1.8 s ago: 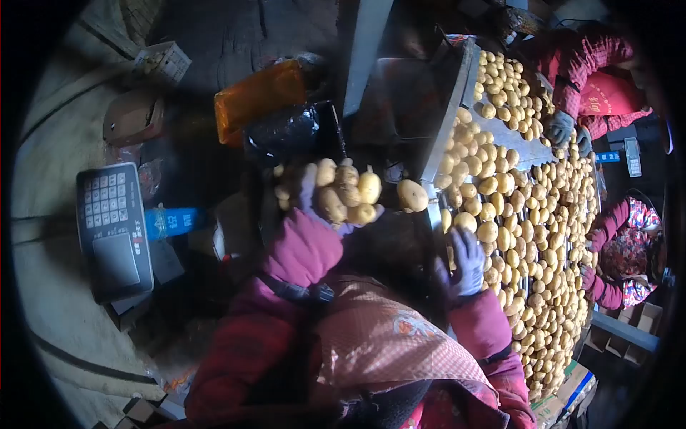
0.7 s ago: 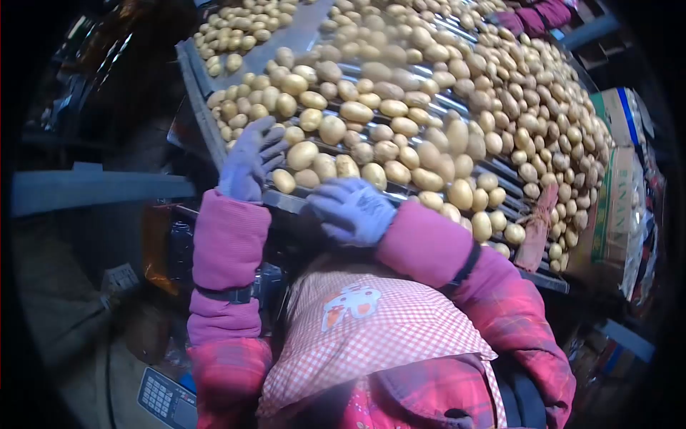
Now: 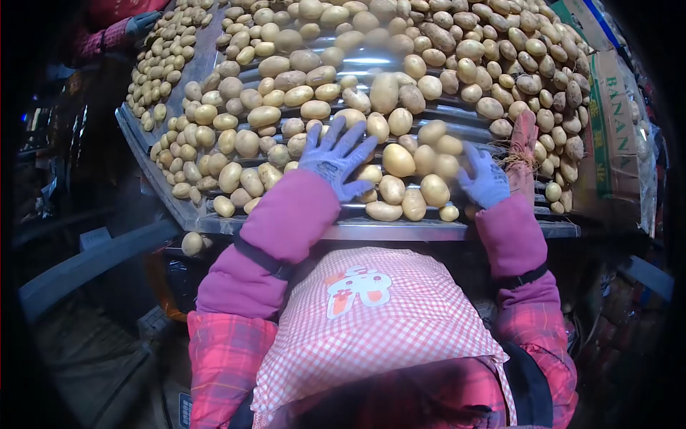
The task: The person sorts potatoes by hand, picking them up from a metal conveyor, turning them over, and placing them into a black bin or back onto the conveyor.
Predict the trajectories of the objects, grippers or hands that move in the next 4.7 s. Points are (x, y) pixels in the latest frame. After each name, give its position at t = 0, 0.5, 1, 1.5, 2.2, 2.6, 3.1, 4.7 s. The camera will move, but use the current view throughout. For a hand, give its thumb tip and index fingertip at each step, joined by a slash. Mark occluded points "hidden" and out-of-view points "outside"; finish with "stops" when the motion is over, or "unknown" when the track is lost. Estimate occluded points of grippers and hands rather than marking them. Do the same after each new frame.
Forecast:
oval yellow potato: (399, 160) (399, 160) (375, 139) (301, 127) (275, 136) (272, 140) (263, 148) hidden
oval yellow potato: hidden (431, 179) (434, 146) (342, 104) (317, 127) (301, 154) (292, 162) hidden
large tan potato: hidden hidden hidden hidden (368, 75) (379, 82) (317, 110) (214, 186)
left hand: (370, 184)/(375, 139) (344, 141)/(341, 109) (379, 152)/(372, 123) (276, 140)/(288, 99) (250, 139)/(286, 120) (244, 141)/(281, 118) (233, 142)/(286, 114) (239, 198)/(205, 173)
right hand: (459, 171)/(465, 142) (438, 196)/(438, 164) (436, 141)/(423, 135) (348, 91)/(328, 97) (321, 137)/(313, 114) (386, 84)/(391, 57) (314, 95)/(315, 79) (215, 174)/(219, 185)

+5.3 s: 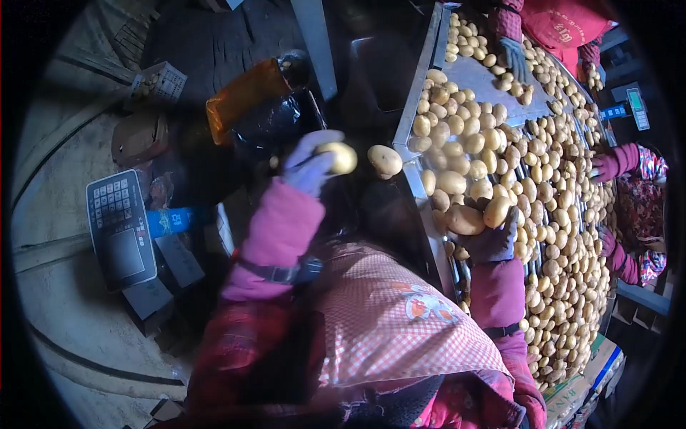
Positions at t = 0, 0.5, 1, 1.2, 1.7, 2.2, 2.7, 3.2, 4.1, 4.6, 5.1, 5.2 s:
oval yellow potato: (337, 159) (359, 214) (244, 93) hidden hidden hidden hidden hidden hidden hidden hidden hidden
round pale potato: hidden hidden hidden hidden hidden hidden (495, 193) (490, 200) (487, 168) (484, 155) hidden hidden
oval yellow potato: hidden hidden hidden hidden hidden hidden hidden (490, 178) (475, 194) (471, 191) hidden hidden
round yellow potato: hidden hidden hidden hidden hidden hidden hidden hidden (507, 146) (497, 185) hidden hidden
left hand: (332, 160)/(341, 138) (356, 174)/(385, 175) (253, 109)/(263, 96) (311, 80)/(330, 80) (485, 191)/(485, 187) (483, 206)/(493, 190) (497, 168)/(503, 176) (485, 156)/(496, 174) (479, 149)/(490, 159) (483, 168)/(491, 158) (267, 156)/(272, 157) (297, 134)/(295, 127)
right hand: (473, 219)/(466, 196) (375, 235)/(375, 184) (484, 235)/(491, 214) (523, 280)/(535, 271) (491, 309)/(511, 299) (526, 256)/(535, 245) (529, 181)/(532, 176) (510, 156)/(519, 143) (504, 150)/(513, 132) (535, 205)/(534, 191) (538, 255)/(542, 248) (536, 255)/(542, 248)

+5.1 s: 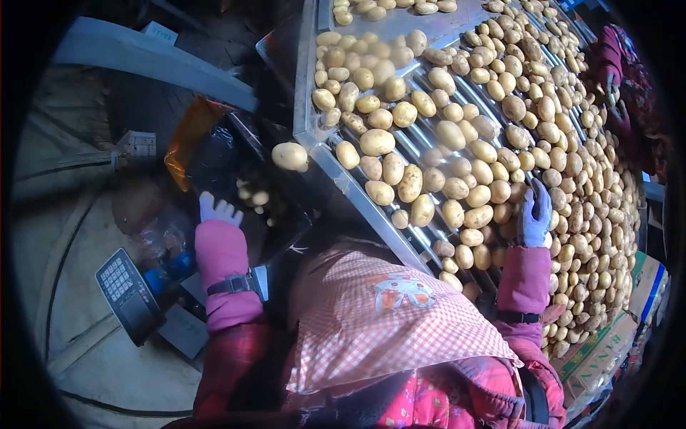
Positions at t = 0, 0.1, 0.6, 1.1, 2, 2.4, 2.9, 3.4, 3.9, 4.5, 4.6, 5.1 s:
left hand: (206, 194)/(217, 190) (208, 171)/(212, 162) (393, 154)/(389, 126) (457, 154)/(462, 122) (394, 209)/(398, 164) (426, 212)/(444, 179) (440, 253)/(446, 241) (441, 210)/(441, 200) (402, 173)/(403, 160) (487, 154)/(485, 127) (491, 149)/(490, 123) (463, 142)/(483, 139)
right hand: (529, 190)/(533, 179) (526, 191)/(532, 179) (520, 186)/(528, 174) (521, 186)/(527, 174) (517, 187)/(525, 174) (464, 258)/(469, 226) (503, 281)/(497, 277) (510, 259)/(505, 244) (480, 188)/(487, 162) (521, 228)/(527, 212) (520, 227)/(526, 211) (518, 206)/(522, 193)

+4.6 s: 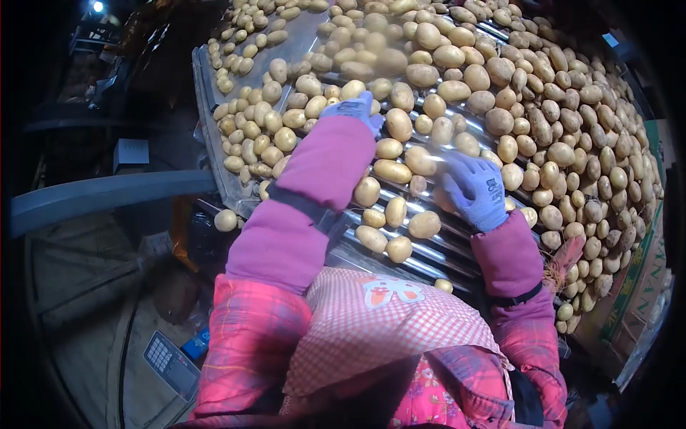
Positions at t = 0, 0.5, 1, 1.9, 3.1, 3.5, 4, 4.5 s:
elongated tan potato: hidden (332, 147) (320, 174) (167, 148) hidden hidden hidden hidden
small greenish potato: hidden hidden hidden hidden hidden (330, 159) (197, 149) hidden
left hand: (379, 119)/(368, 96) (302, 144)/(329, 124) (266, 162)/(297, 143) (144, 151)/(150, 144) (301, 187)/(306, 162) (331, 174)/(327, 144) (206, 154)/(193, 139) (286, 175)/(285, 152)
right hand: (449, 180)/(448, 158) (431, 159)/(430, 142) (371, 100)/(376, 79) (392, 151)/(389, 120) (391, 145)/(389, 114) stops

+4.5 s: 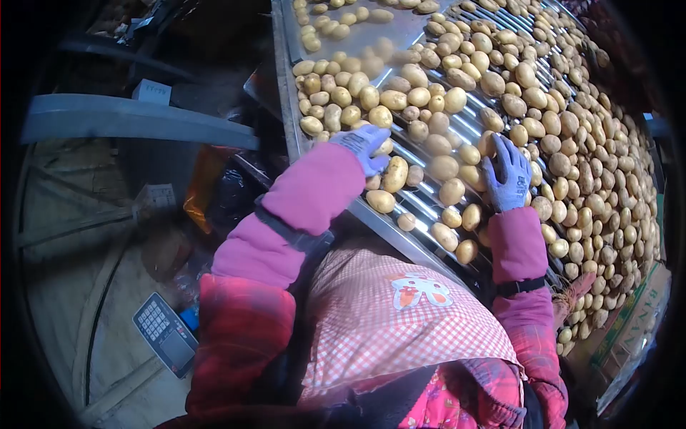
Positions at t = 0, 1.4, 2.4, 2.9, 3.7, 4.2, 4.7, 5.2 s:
speckled yellow potato: (394, 174) (380, 156) (302, 166) (322, 169) hidden hidden hidden hidden
oval tan potato: hidden (365, 181) (315, 201) (326, 213) hidden hidden hidden hidden
oval yellow potato: hidden (470, 149) (335, 184) (348, 195) hidden hidden hidden hidden
oblong yellow potato: hidden hidden (384, 166) (355, 165) hidden hidden hidden hidden
oval tan potato: hidden hidden hidden hidden hidden hidden (418, 164) (389, 171)
oblong yellow potato: hidden hidden hidden hidden (473, 174) (473, 174) (474, 166) (410, 159)
left hand: (381, 155)/(383, 132) (364, 145)/(395, 146) (284, 158)/(325, 140) (324, 168)/(341, 162) (230, 201)/(213, 180) (422, 188)/(430, 159) (415, 153)/(430, 147) (375, 134)/(408, 133)
right hand: (486, 161)/(496, 135) (487, 152)/(487, 125) (386, 178)/(372, 149) (357, 191)/(353, 146) (523, 239)/(522, 230) (469, 208)/(479, 186) (466, 172)/(478, 157) (438, 141)/(438, 119)

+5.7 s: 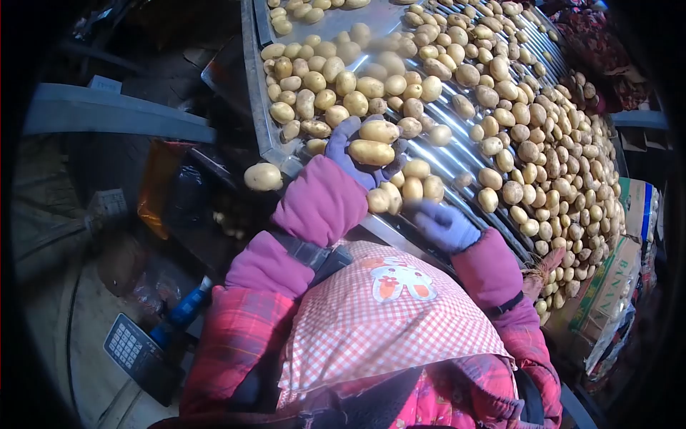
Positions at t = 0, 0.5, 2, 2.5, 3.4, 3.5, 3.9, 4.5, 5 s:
oval tan potato: (378, 132) (294, 162) hidden hidden hidden hidden hidden hidden hidden
oblong yellow potato: (371, 152) (307, 199) hidden hidden hidden hidden hidden hidden hidden
round yellow potato: hidden hidden (445, 166) (443, 164) (381, 170) (384, 170) (389, 176) (388, 173) (369, 183)
round yellow potato: hidden hidden (486, 196) (478, 185) (408, 160) (410, 159) (415, 165) (413, 163) (403, 173)
oval pale potato: hidden hidden hidden hidden (457, 171) (457, 171) (456, 151) (439, 146) (416, 141)
left hand: (349, 122)/(382, 119) (283, 141)/(313, 145) (431, 184)/(434, 147) (445, 180)/(448, 151) (370, 116)/(411, 122) (381, 113)/(419, 124) (392, 120)/(428, 129) (386, 116)/(420, 125) (351, 120)/(401, 116)
right hand: (418, 220)/(409, 211) (367, 207)/(361, 184) (485, 220)/(501, 195) (494, 196)/(505, 176) (508, 166)/(509, 155) (500, 179)/(502, 168) (458, 153)/(455, 144) (432, 135)/(433, 110) (458, 127)/(454, 114)

